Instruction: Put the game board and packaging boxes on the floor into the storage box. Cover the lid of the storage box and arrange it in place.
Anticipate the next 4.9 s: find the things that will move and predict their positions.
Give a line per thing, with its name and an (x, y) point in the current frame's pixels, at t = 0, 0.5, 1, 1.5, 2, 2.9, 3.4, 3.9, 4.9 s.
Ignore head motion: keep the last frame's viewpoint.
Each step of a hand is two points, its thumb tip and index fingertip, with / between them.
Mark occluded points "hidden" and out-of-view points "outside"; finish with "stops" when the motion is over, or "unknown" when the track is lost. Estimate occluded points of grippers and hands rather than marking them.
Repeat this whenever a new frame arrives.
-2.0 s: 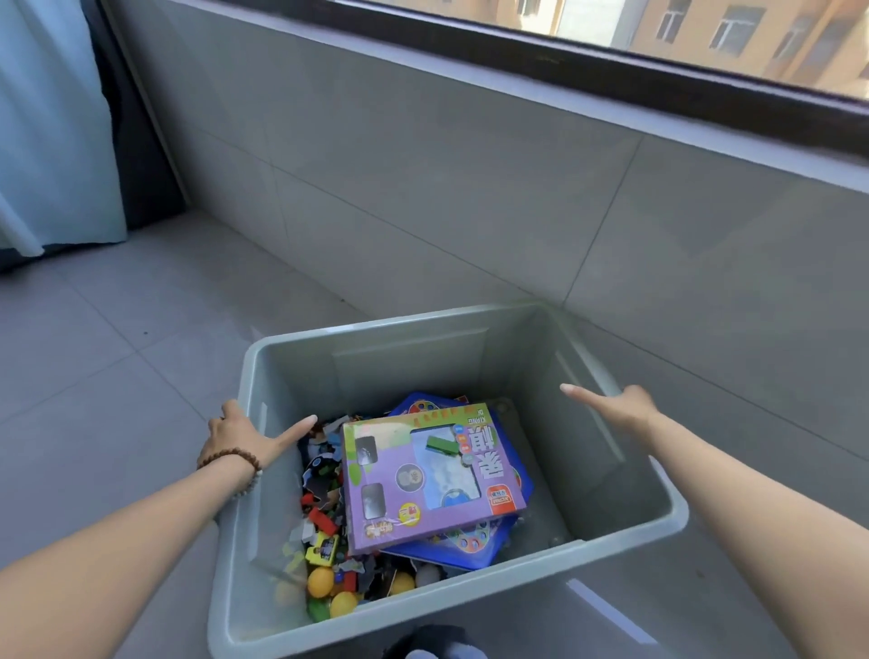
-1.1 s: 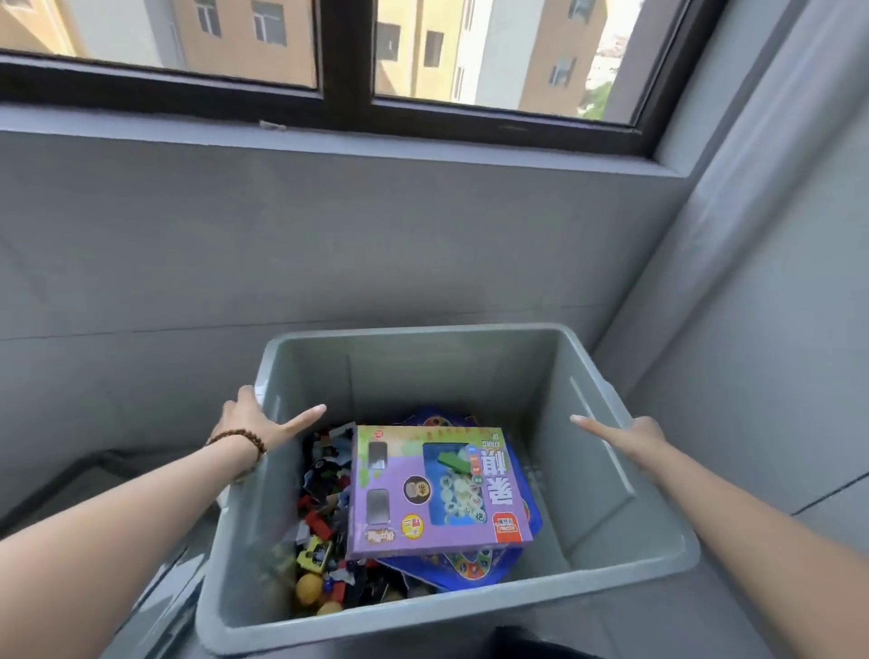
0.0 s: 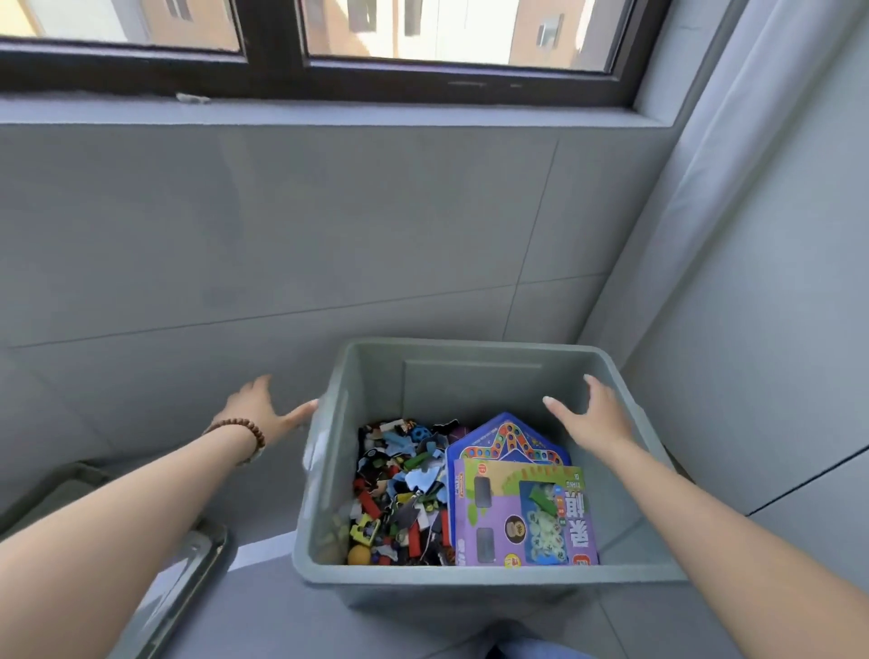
gray-green ribbed plastic lid: (115, 571) (115, 571) (115, 571) outside outside outside outside hidden (540, 434)
left hand: (320, 399)/(266, 372) outside outside outside outside outside unknown
right hand: (543, 399)/(586, 377) (157, 440)/(206, 384) (103, 542)/(168, 495) (136, 553)/(195, 512) (111, 545)/(152, 539) (79, 470)/(170, 500) outside/(89, 349) unknown

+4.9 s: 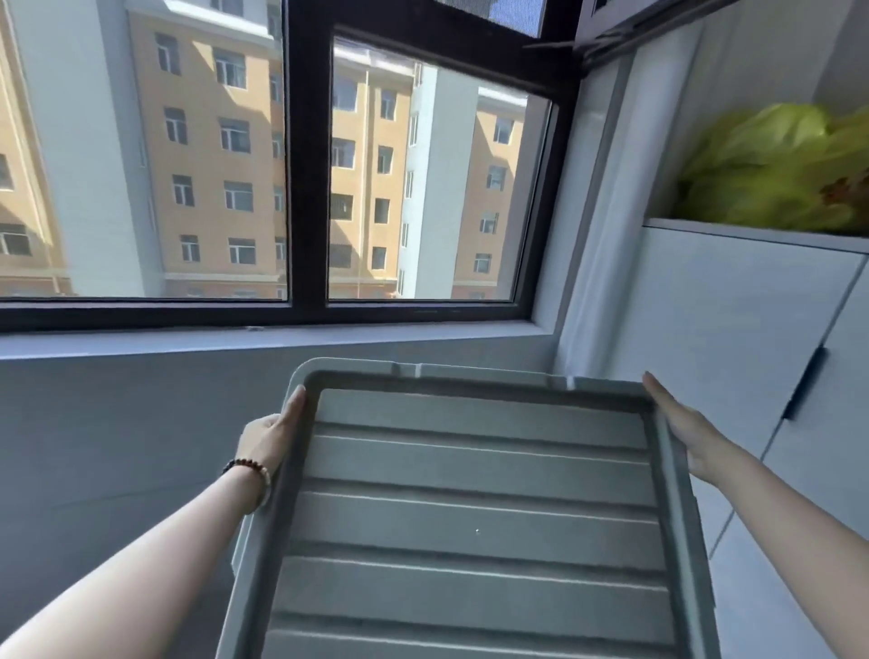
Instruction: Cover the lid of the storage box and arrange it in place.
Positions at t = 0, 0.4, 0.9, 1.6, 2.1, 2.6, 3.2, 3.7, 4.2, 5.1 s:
gray-green ribbed plastic lid: (475, 543) (462, 532) (451, 559) (449, 583) (451, 585) (448, 570) (443, 606) stops
left hand: (301, 386)/(293, 423) (340, 438)/(328, 472) (344, 497)/(335, 509) (331, 517)/(317, 534) (328, 565)/(311, 575) (329, 546)/(308, 555) (462, 582)/(435, 552) (524, 603)/(503, 568) (521, 605)/(503, 569) (514, 604)/(495, 566)
right hand: (644, 366)/(643, 383) (579, 485)/(596, 483) (569, 526)/(562, 529) (565, 551)/(566, 539) (575, 581)/(581, 580) (562, 561)/(573, 565) (571, 609)/(569, 634) (576, 605)/(594, 615) (578, 600)/(587, 609) (557, 574)/(575, 568)

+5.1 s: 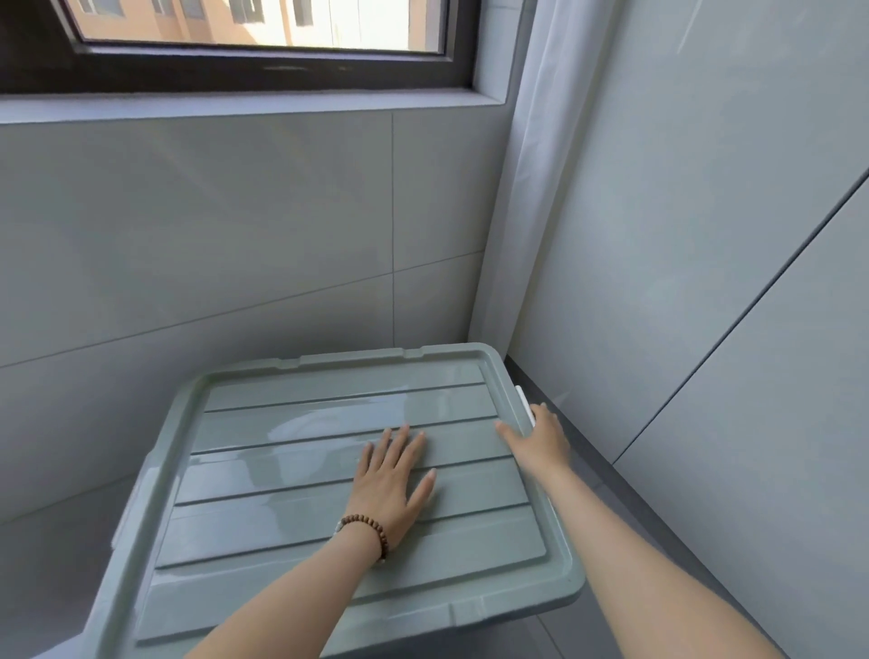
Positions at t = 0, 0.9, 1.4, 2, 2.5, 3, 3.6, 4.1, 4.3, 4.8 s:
gray-green plastic storage box: (434, 637) (434, 637) (434, 637) (434, 637) (340, 543) (354, 510) (444, 389) (431, 396) (435, 396) (441, 398)
gray-green ribbed plastic lid: (346, 478) (340, 481) (338, 480) (342, 474) (342, 483) (351, 470) (438, 358) (429, 368) (432, 369) (437, 373)
left hand: (435, 473)/(420, 424) (133, 529)/(162, 563) (157, 511)/(138, 497) (162, 482)/(151, 461) (210, 467)/(129, 466) (229, 424)/(135, 461) (333, 350)/(249, 393) (333, 352)/(245, 396) (337, 354)/(257, 399) (343, 364)/(262, 379)
right hand: (499, 420)/(523, 409) (153, 481)/(143, 468) (156, 477)/(144, 467) (166, 445)/(161, 451) (431, 401)/(497, 374) (482, 433)/(526, 436) (520, 290)/(535, 298) (507, 317)/(518, 319) (502, 323)/(520, 313) (459, 336)/(465, 314)

